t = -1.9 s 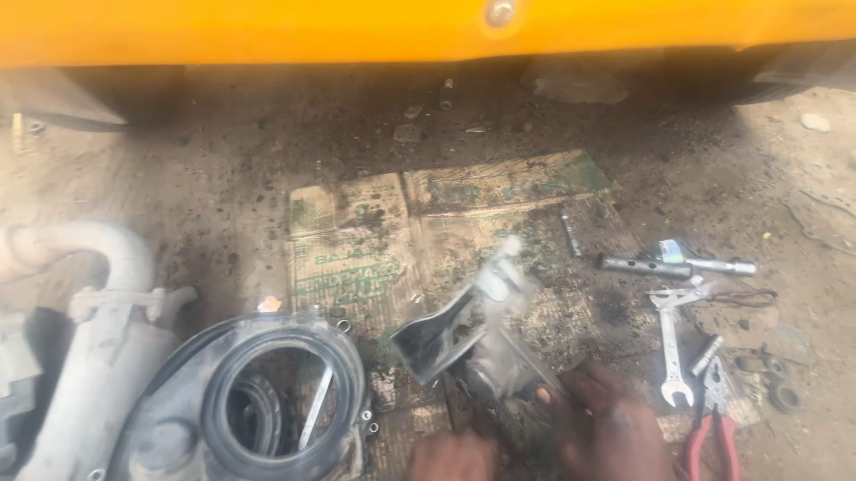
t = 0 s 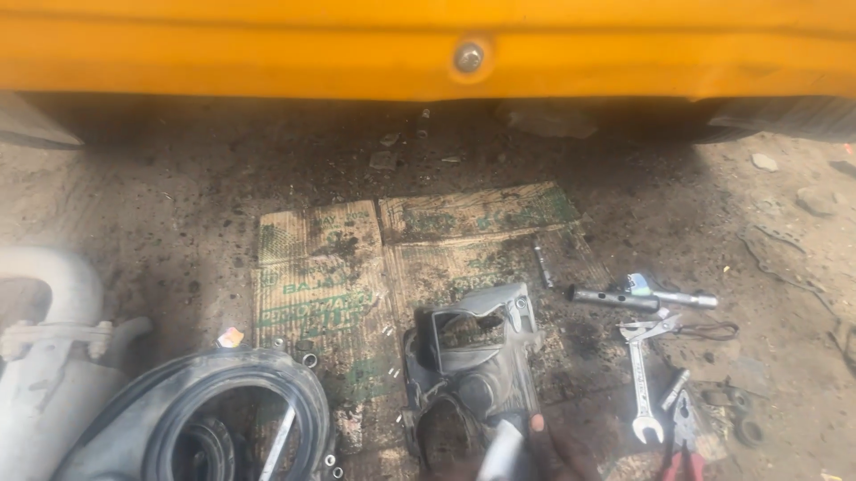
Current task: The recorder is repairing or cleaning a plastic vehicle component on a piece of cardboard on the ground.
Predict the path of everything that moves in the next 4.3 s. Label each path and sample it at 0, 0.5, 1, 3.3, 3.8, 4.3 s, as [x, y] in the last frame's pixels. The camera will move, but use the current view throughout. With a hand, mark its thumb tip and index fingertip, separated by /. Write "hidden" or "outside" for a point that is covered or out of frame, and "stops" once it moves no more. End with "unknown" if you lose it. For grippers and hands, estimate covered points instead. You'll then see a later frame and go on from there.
black plastic engine shroud: hidden hidden [487, 350] hidden [496, 410] [527, 404]
flat metal scraper blade: [500, 453] [364, 401] [460, 461] hidden hidden hidden
left hand: [456, 453]/[443, 435] [353, 448]/[353, 413] [440, 472]/[441, 459] unknown

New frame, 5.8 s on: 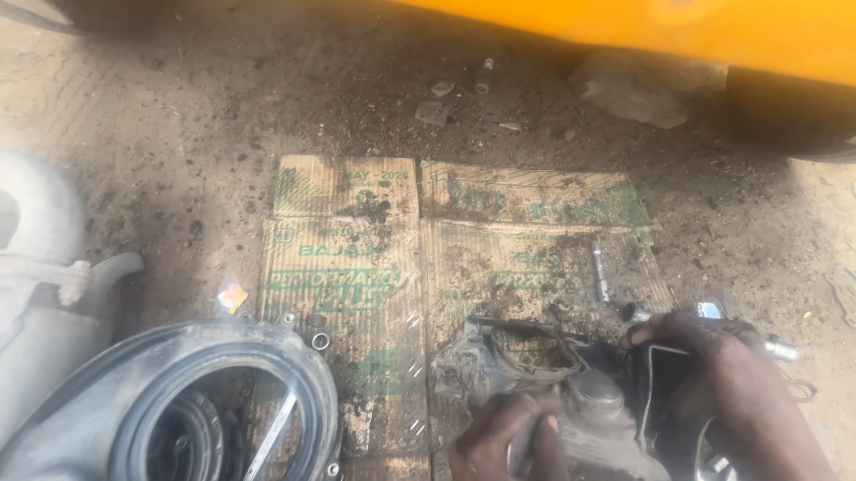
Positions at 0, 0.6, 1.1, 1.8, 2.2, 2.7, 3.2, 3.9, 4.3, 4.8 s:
black plastic engine shroud: [575, 394] [578, 398] [580, 402] [581, 401] [574, 405] [594, 402] [604, 412] [603, 401] [593, 394] [588, 384]
flat metal scraper blade: [522, 448] [515, 435] [531, 457] [523, 423] [508, 440] [541, 423] [571, 399] [577, 384] [518, 379] [564, 440]
left hand: [538, 414]/[553, 401] [543, 416]/[549, 411] [554, 430]/[564, 421] [546, 417]/[560, 414] [529, 411]/[543, 404] [577, 419]/[593, 406] [598, 407]/[619, 393] [583, 390]/[608, 380] [555, 396]/[557, 377] [590, 414]/[598, 411]
right hand: [665, 377]/[645, 341] [664, 392]/[645, 337] [665, 350]/[646, 340] [673, 335]/[645, 341] [667, 331]/[645, 345] [666, 327]/[646, 345] [667, 324]/[646, 342] [662, 313]/[641, 334] [661, 310]/[639, 329] [669, 301]/[645, 324]

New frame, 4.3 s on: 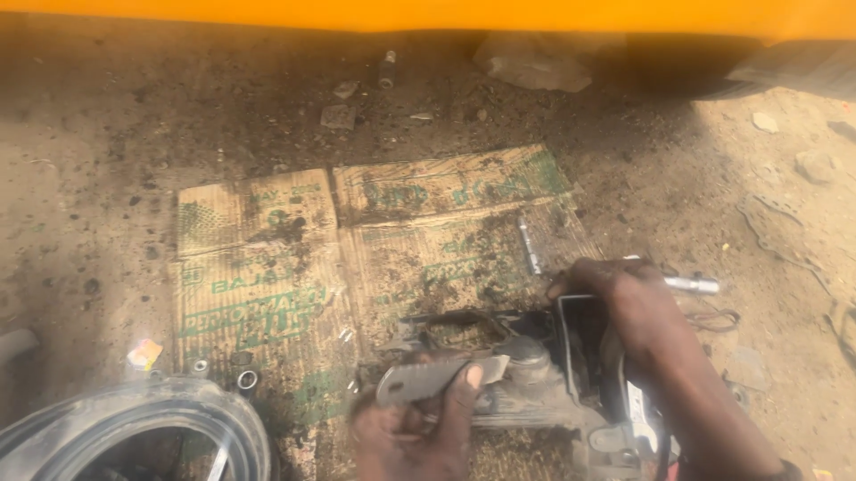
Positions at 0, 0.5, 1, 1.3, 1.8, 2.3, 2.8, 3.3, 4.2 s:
black plastic engine shroud: [524, 374] [516, 366] [515, 362] [520, 363] [542, 361] [544, 350] [548, 349] [549, 346] [548, 353]
flat metal scraper blade: [441, 378] [494, 430] [517, 418] [505, 412] [483, 401] [486, 347] [495, 336] [498, 324] [495, 345]
left hand: [480, 387]/[479, 368] [517, 398]/[523, 394] [551, 415]/[536, 397] [497, 402]/[491, 391] [519, 373]/[523, 353] [525, 343]/[534, 334] [509, 334]/[529, 320] [515, 332]/[527, 326] [531, 343]/[532, 337]
right hand: [574, 278]/[559, 301] [577, 268]/[561, 295] [573, 271]/[560, 296] [575, 273]/[563, 290] [583, 257]/[570, 290] [576, 246]/[562, 273] stops

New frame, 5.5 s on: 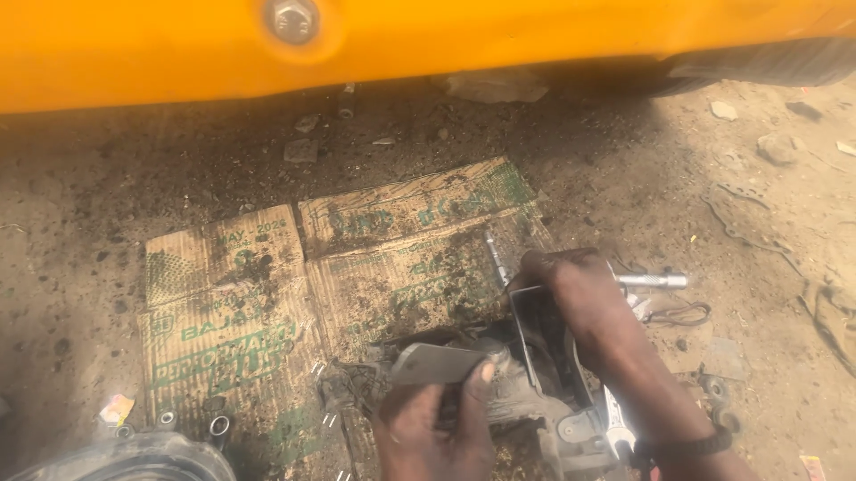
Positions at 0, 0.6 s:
black plastic engine shroud: [506, 387] [526, 390]
flat metal scraper blade: [441, 365] [533, 362]
left hand: [480, 367]/[482, 352] [499, 390]/[502, 352]

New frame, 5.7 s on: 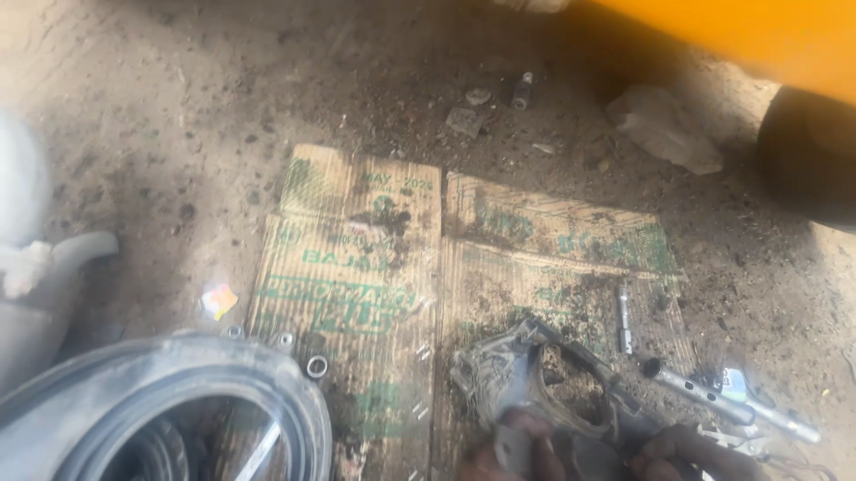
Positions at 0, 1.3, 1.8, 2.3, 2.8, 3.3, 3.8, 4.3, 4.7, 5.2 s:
black plastic engine shroud: [568, 394] [576, 405] [574, 409] [572, 399] [616, 390] [616, 405] [633, 422] [641, 419] [644, 424] [667, 433]
flat metal scraper blade: hidden [532, 424] [522, 405] [535, 463] [572, 431] [581, 471] [467, 423] [578, 465] [627, 426] hidden
right hand: [650, 452]/[652, 458] [659, 457]/[666, 457] [658, 464]/[665, 460] [668, 444]/[665, 437] [722, 412]/[702, 416] [701, 402]/[693, 414] [742, 408]/[727, 427] [733, 408]/[720, 419] [728, 406]/[720, 431] [752, 414]/[734, 431]

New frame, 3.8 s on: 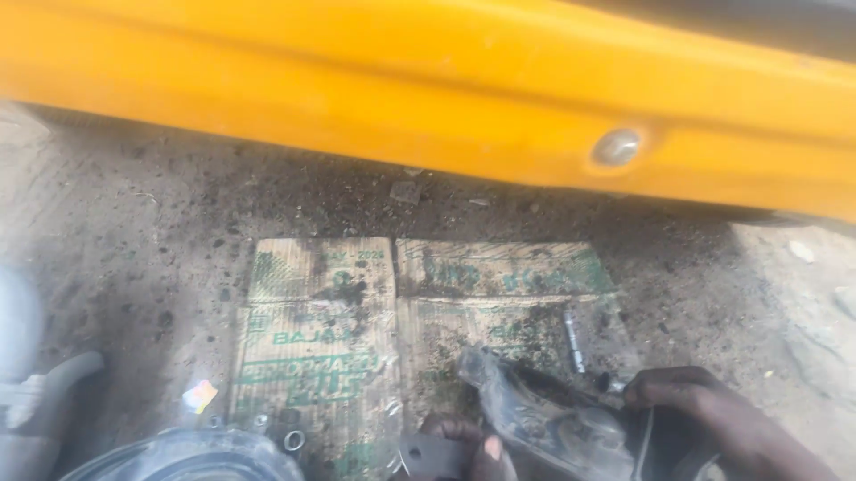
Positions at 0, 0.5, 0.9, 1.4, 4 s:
black plastic engine shroud: [575, 425] [580, 421] [581, 425] [596, 429] [521, 429]
flat metal scraper blade: [436, 457] [541, 475] [556, 430] hidden hidden
left hand: [492, 441]/[478, 427] [551, 463]/[553, 456] [552, 443]/[562, 446] [565, 458]/[583, 464] outside
right hand: [651, 394]/[649, 413] [645, 395]/[641, 407] [641, 395]/[642, 417] [653, 397]/[647, 414] [590, 478]/[572, 451]

